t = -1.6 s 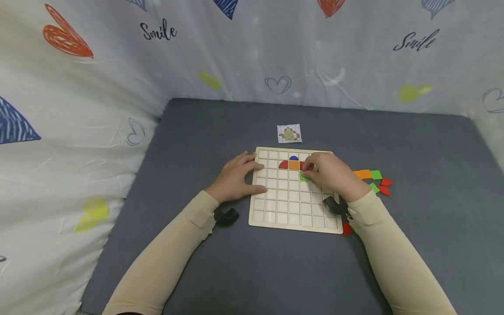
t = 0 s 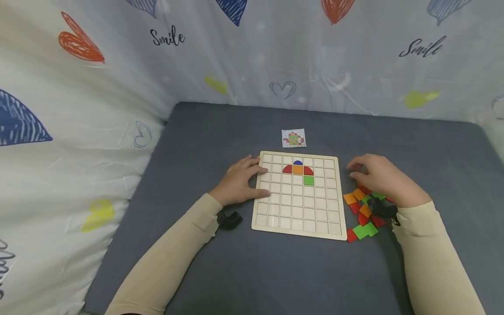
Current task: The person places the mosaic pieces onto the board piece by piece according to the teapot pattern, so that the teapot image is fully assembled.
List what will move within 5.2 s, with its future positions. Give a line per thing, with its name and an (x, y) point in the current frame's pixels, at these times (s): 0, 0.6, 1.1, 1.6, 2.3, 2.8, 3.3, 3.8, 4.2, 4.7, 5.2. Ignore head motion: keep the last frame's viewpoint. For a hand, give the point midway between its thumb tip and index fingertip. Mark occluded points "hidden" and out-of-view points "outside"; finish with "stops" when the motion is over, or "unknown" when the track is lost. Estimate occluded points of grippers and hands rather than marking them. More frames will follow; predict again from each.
green square tile: (381, 179) (381, 179) (383, 180) (379, 184) (346, 167) (323, 165) (307, 171) (299, 177) stops
right hand: (347, 173) (373, 179) (376, 180) (376, 179) (345, 166) (322, 165) (306, 170) (298, 174) (297, 178) stops

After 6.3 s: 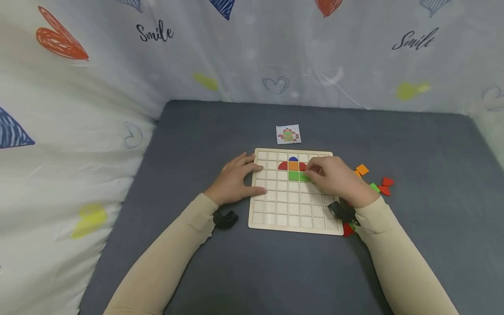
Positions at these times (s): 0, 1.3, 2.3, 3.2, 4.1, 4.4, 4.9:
green square tile: hidden (369, 198) (357, 191) (315, 177) (281, 170) (280, 174) (281, 176)
right hand: (304, 175) (360, 195) (356, 194) (316, 178) (280, 172) stops

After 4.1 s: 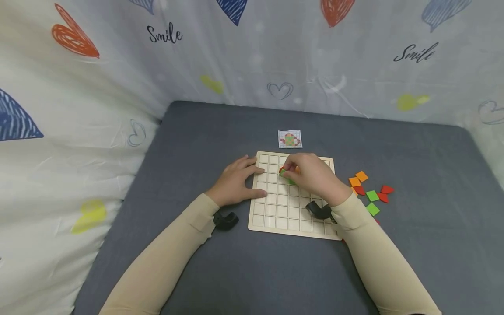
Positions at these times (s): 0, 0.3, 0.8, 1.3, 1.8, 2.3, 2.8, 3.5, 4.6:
right hand: (282, 175) (280, 177) (280, 176) (282, 177) (285, 179) (294, 182) (314, 185) (366, 189) (371, 194)

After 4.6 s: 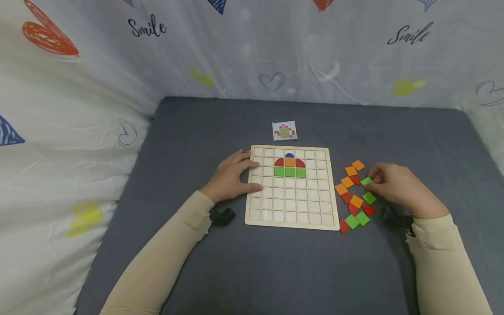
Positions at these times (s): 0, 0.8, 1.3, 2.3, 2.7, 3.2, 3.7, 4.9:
green square tile: (366, 181) (341, 179) (310, 172) (290, 177) (290, 178) (289, 183) stops
right hand: (366, 184) (340, 182) (310, 175) (290, 180) (289, 181) (287, 182) (287, 184) (345, 167)

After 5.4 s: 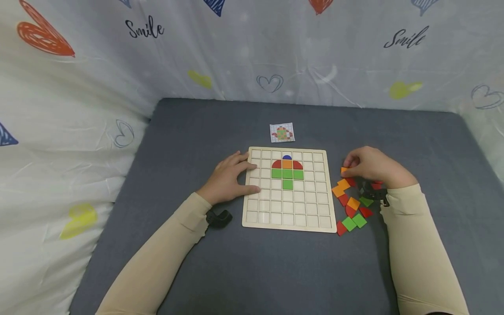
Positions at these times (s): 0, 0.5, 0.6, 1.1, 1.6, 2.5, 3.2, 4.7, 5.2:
orange square tile: (345, 171) (340, 171) (340, 170) (332, 165) (319, 170) (299, 183) stops
right hand: (342, 173) (338, 173) (338, 172) (332, 169) (319, 173) (298, 183) (295, 183) (336, 161) (349, 166)

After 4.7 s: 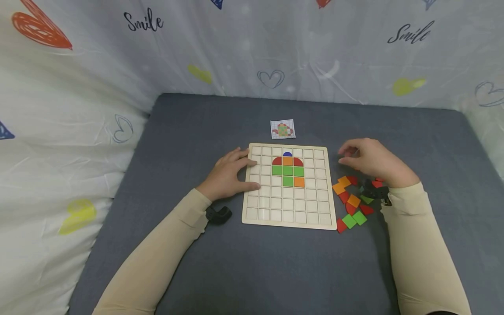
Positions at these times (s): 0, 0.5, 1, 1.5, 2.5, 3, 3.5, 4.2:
orange square tile: hidden (355, 163) (350, 161) (329, 160) (286, 168) (277, 180) stops
right hand: (337, 159) (351, 164) (348, 162) (329, 159) (281, 166) (272, 177) stops

